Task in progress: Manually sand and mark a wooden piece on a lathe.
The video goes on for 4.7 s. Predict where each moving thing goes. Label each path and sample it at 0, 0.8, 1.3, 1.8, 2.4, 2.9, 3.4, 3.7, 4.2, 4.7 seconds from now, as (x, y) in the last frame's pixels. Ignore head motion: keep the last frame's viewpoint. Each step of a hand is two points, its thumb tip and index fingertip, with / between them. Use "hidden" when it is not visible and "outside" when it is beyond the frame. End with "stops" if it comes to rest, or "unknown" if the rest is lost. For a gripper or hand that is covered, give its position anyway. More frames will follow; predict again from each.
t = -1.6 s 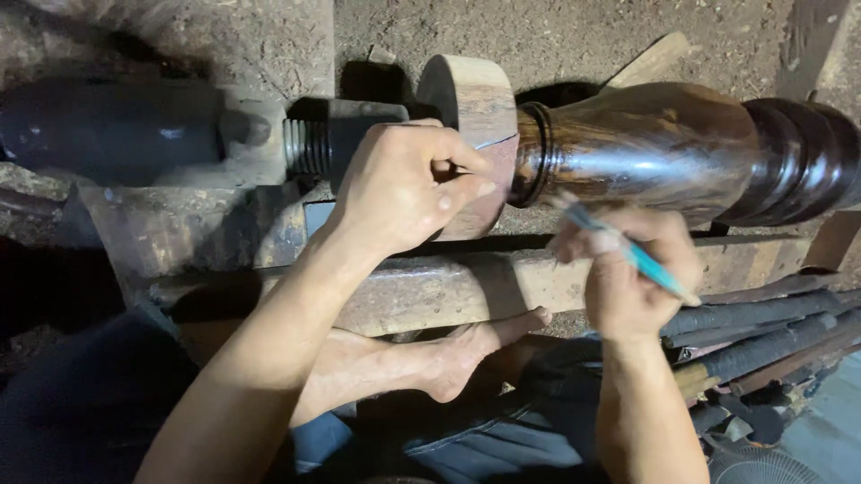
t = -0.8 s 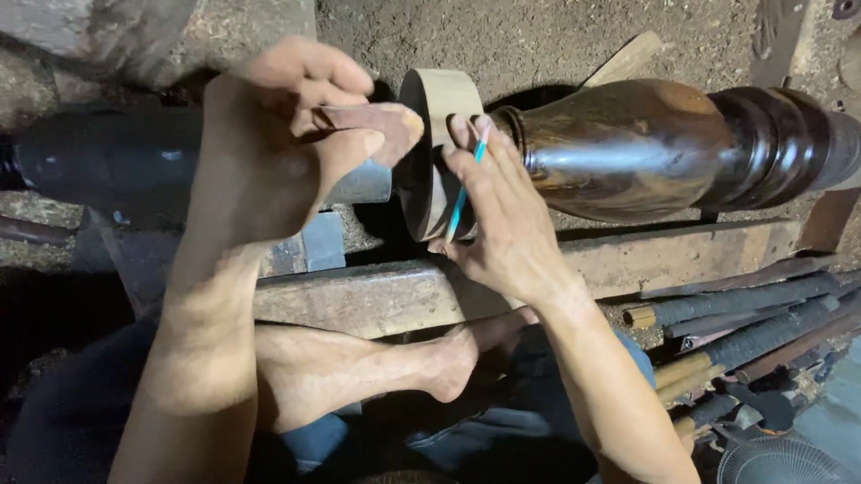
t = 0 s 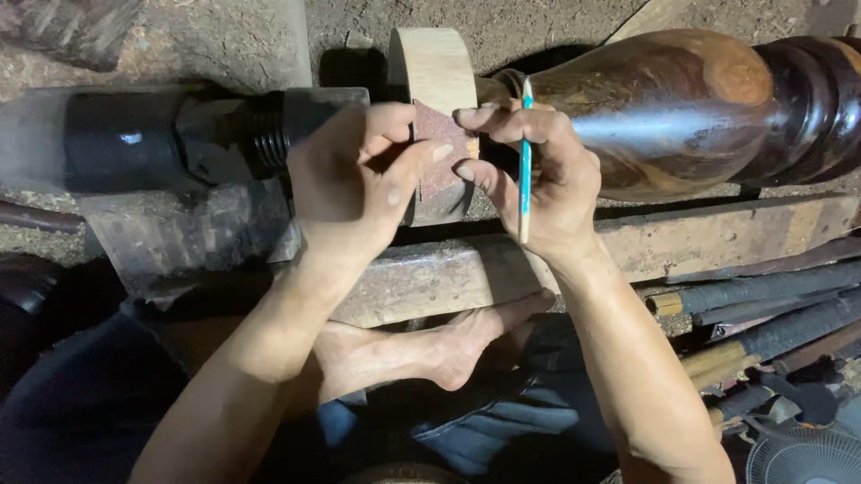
reddish sandpaper piece: (443, 145) (447, 141) (445, 151) (446, 154) (447, 155) (445, 163) (436, 169) (435, 166) (439, 161) (438, 158)
teal pencil: (525, 159) (532, 152) (577, 137) (547, 155) (545, 163) (580, 137) (521, 116) (525, 133) (528, 164) (557, 194)
left hand: (433, 149)/(414, 126) (439, 165)/(432, 119) (439, 168)/(433, 123) (444, 176)/(436, 131) (442, 180)/(437, 134) (445, 188)/(438, 145) (445, 188)/(440, 144) (442, 185)/(437, 142) stops
right hand: (460, 171)/(500, 134) (471, 163)/(508, 129) (516, 142)/(543, 110) (495, 160)/(511, 137) (490, 164)/(506, 139) (531, 121)/(511, 117) (462, 115)/(482, 127) (473, 128)/(509, 143) (484, 154)/(510, 164) (499, 173)/(521, 184)

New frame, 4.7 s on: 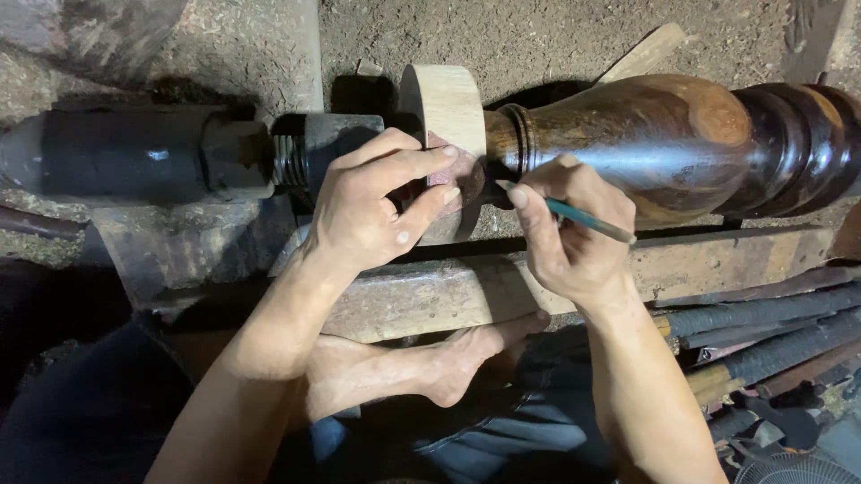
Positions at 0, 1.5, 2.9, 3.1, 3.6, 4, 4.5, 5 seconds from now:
reddish sandpaper piece: (452, 171) (454, 170) (396, 144) (385, 149) (411, 144) (463, 174) (459, 179) (458, 179)
teal pencil: (566, 211) (531, 201) (483, 186) (481, 200) (523, 175) (525, 174) (521, 194) (521, 194)
left hand: (451, 196)/(450, 153) (449, 196)/(452, 153) (378, 133)/(374, 136) (375, 131)/(370, 137) (401, 154)/(407, 156) (457, 178)/(458, 165) (441, 182)/(449, 163) (437, 179)/(447, 163)
right hand: (512, 188)/(532, 200) (486, 198)/(505, 205) (443, 256)/(453, 165) (448, 256)/(447, 186) (476, 263)/(497, 119) (462, 201)/(481, 151) (457, 222)/(479, 179) (458, 223)/(480, 183)

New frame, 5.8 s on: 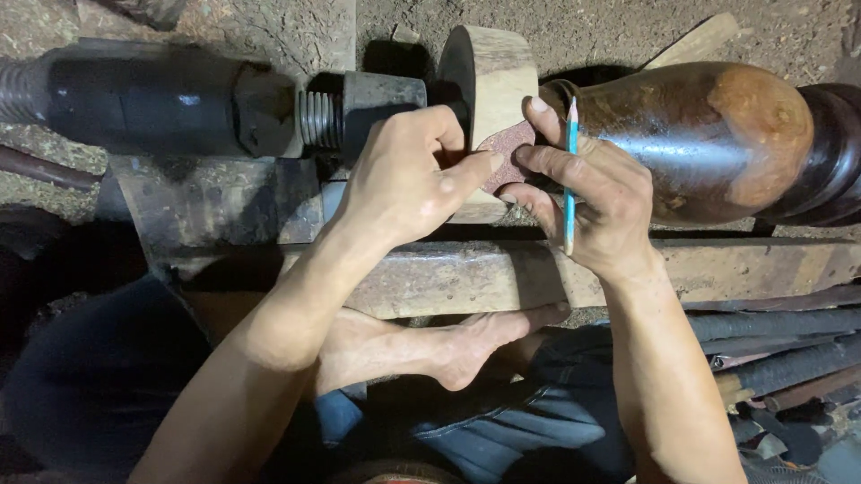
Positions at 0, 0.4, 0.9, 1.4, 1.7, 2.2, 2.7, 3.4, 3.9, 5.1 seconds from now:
reddish sandpaper piece: (506, 155) (509, 158) (514, 160) (513, 158) (515, 158) (511, 162) (513, 182) (522, 175) (523, 176) (410, 80)
teal pencil: (570, 175) (558, 290) (512, 254) (511, 256) (514, 256) (623, 195) (571, 162) (613, 133) (616, 134) (514, 135)
left hand: (490, 159)/(461, 166) (489, 152)/(464, 166) (498, 161)/(467, 168) (498, 158)/(469, 172) (497, 160)/(470, 165) (500, 164)/(470, 151) (505, 182)/(484, 159) (510, 177)/(485, 165) (507, 178)/(485, 163) (405, 86)/(416, 94)
right hand: (500, 200)/(527, 159) (529, 260)/(527, 222) (484, 223)/(496, 217) (485, 230)/(495, 221) (485, 232)/(497, 227) (592, 175)/(600, 180) (533, 172)/(537, 165) (568, 138)/(582, 134) (568, 137)/(580, 138) (494, 118)/(489, 86)

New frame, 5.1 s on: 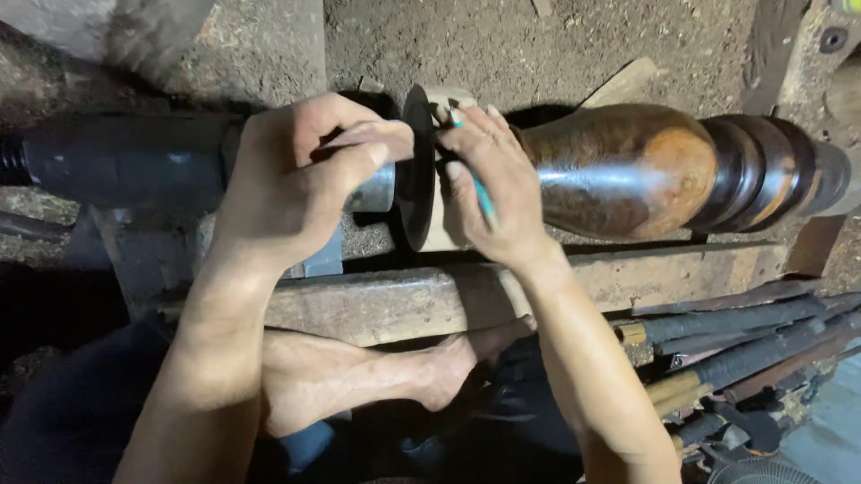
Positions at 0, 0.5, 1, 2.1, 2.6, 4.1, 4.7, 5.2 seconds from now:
reddish sandpaper piece: (377, 140) (457, 158) (453, 157) (455, 168) stops
teal pencil: (475, 177) (550, 186) (551, 152) (554, 154) (622, 162) (546, 205) (530, 230) (528, 227)
turned wooden vase workpiece with pale disc end: (612, 171) (645, 164) stops
left hand: (373, 146)/(383, 151) (447, 165)/(418, 145) (451, 174)/(426, 181) (446, 180)/(440, 159) (451, 183)/(439, 168) stops
right hand: (457, 162)/(450, 135) (473, 175)/(504, 153) (474, 172)/(510, 117) (475, 174)/(512, 118) (587, 130)/(556, 120) (505, 188)/(520, 193) (488, 218)/(501, 222) (493, 217)/(500, 224)

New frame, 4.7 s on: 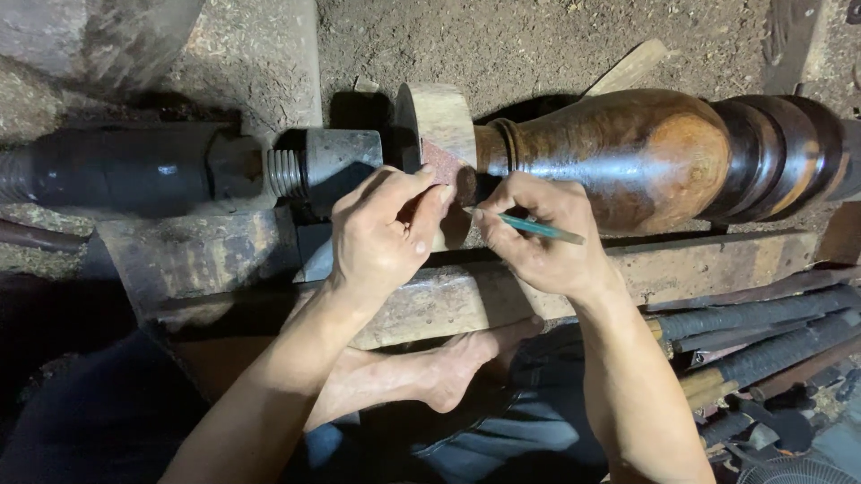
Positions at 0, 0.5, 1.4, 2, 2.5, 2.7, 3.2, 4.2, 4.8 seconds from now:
reddish sandpaper piece: (445, 172) (448, 172) (451, 179) (352, 115) (414, 163) (431, 151) (463, 148) (464, 161) (470, 163)
teal pencil: (527, 226) (526, 223) (568, 147) (469, 138) (573, 133) (523, 148) (547, 161) (540, 166) (545, 169)
left hand: (444, 187)/(430, 173) (443, 187)/(429, 171) (445, 188)/(430, 174) (329, 119)/(290, 86) (408, 153)/(418, 128) (440, 157)/(430, 85) (445, 157)/(433, 131) (442, 165)/(437, 140) (459, 166)/(427, 175)
right hand: (484, 217)/(498, 220) (489, 215)/(497, 222) (534, 135)/(534, 116) (440, 137)/(442, 111) (516, 150)/(530, 109) (459, 173)/(489, 141) (478, 166)/(517, 148) (472, 182)/(511, 155) (478, 187)/(516, 159)

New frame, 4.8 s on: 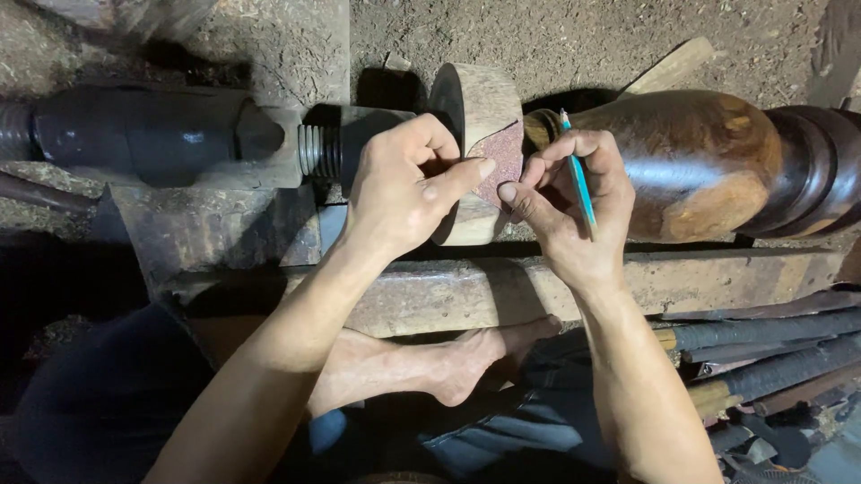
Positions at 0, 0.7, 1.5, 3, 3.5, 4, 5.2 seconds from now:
reddish sandpaper piece: (498, 161) (500, 163) (495, 162) (493, 173) (489, 205) (480, 204) (489, 203)
teal pencil: (579, 175) (603, 235) (511, 251) (606, 182) (552, 198) (543, 196) (552, 192)
left hand: (486, 164)/(451, 170) (484, 167)/(452, 168) (482, 165)/(452, 168) (481, 175)/(459, 186) (469, 208)/(465, 187) (472, 208)/(463, 190) (475, 203)/(462, 191)
right hand: (503, 187)/(549, 161) (592, 203)/(554, 176) (489, 227)/(493, 226) (580, 163)/(593, 164) (518, 196)/(519, 193) (506, 199)/(519, 189) (518, 190)/(531, 189)

